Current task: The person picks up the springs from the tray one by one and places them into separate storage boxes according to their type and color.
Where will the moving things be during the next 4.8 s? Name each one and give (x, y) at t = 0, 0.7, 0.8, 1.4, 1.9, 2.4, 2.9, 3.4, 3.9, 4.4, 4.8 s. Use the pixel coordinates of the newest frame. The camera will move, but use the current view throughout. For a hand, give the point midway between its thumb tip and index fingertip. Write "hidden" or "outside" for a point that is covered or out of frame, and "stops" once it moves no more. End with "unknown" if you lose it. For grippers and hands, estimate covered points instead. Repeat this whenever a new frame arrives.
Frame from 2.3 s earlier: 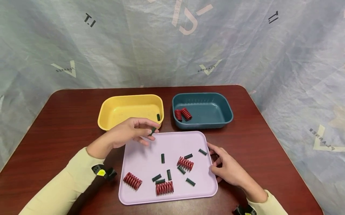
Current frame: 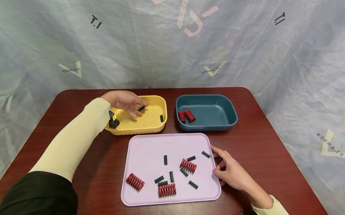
small dark green spring: (142, 108) (160, 121) stops
small dark green spring: (165, 160) (165, 160) (165, 160) (165, 160) (165, 160) (165, 160) (167, 160) (160, 156) (164, 148) (158, 135) (151, 122)
left hand: (146, 105) (145, 106) (146, 105) (160, 112) (171, 142) (172, 151) (172, 153) (168, 154) (168, 149) (162, 135) (154, 122)

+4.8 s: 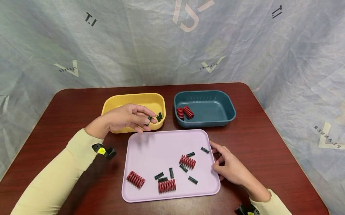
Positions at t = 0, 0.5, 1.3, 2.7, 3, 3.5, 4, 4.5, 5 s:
small dark green spring: (149, 120) (142, 109) (139, 107) hidden hidden hidden hidden hidden hidden
left hand: (152, 120) (146, 105) (143, 102) (144, 103) (156, 111) (182, 130) (196, 138) (205, 139) (206, 143)

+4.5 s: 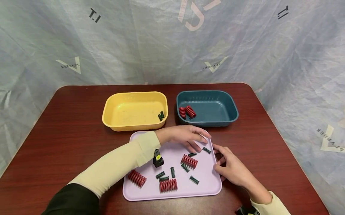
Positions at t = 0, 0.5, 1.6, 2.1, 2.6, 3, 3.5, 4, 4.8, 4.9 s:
small dark green spring: (206, 150) (206, 151) (187, 141) (173, 128) (159, 113) (146, 108) (141, 105) (137, 102) (140, 106) (161, 109)
small dark green spring: (192, 155) (195, 155) (177, 147) (164, 137) stops
left hand: (208, 140) (208, 143) (192, 140) (178, 122) (161, 106) (150, 102) (145, 100) (142, 98) (143, 102) (142, 101)

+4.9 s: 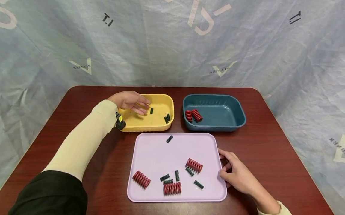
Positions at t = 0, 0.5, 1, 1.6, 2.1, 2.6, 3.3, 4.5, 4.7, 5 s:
small dark green spring: (169, 139) (169, 139) (169, 139) (169, 139) (169, 139) (172, 144) hidden (176, 142) (175, 141) (172, 139)
left hand: (149, 103) (150, 98) (155, 104) (167, 125) (173, 139) (172, 138) (172, 143) (178, 144) (177, 144) (174, 140)

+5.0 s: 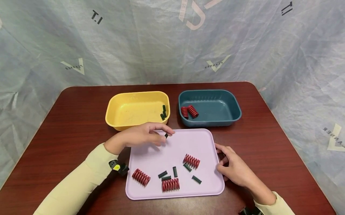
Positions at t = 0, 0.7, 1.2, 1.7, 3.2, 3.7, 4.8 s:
small dark green spring: (166, 136) (155, 114) (152, 104) (150, 110) (161, 117) stops
left hand: (169, 137) (157, 110) (154, 100) (153, 106) (149, 106) (136, 131) (135, 154)

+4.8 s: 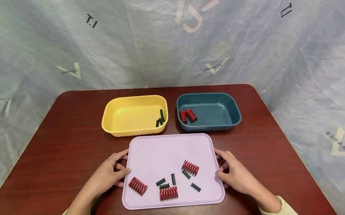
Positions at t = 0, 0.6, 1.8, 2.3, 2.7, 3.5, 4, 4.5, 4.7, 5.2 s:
large red spring: (190, 168) (190, 168) (191, 167) (199, 152) (205, 126) (203, 101) (199, 106) (201, 109) (201, 110) (195, 111)
right hand: (216, 161) (214, 152) (190, 167) (199, 150) (206, 124) (204, 99) (200, 104) stops

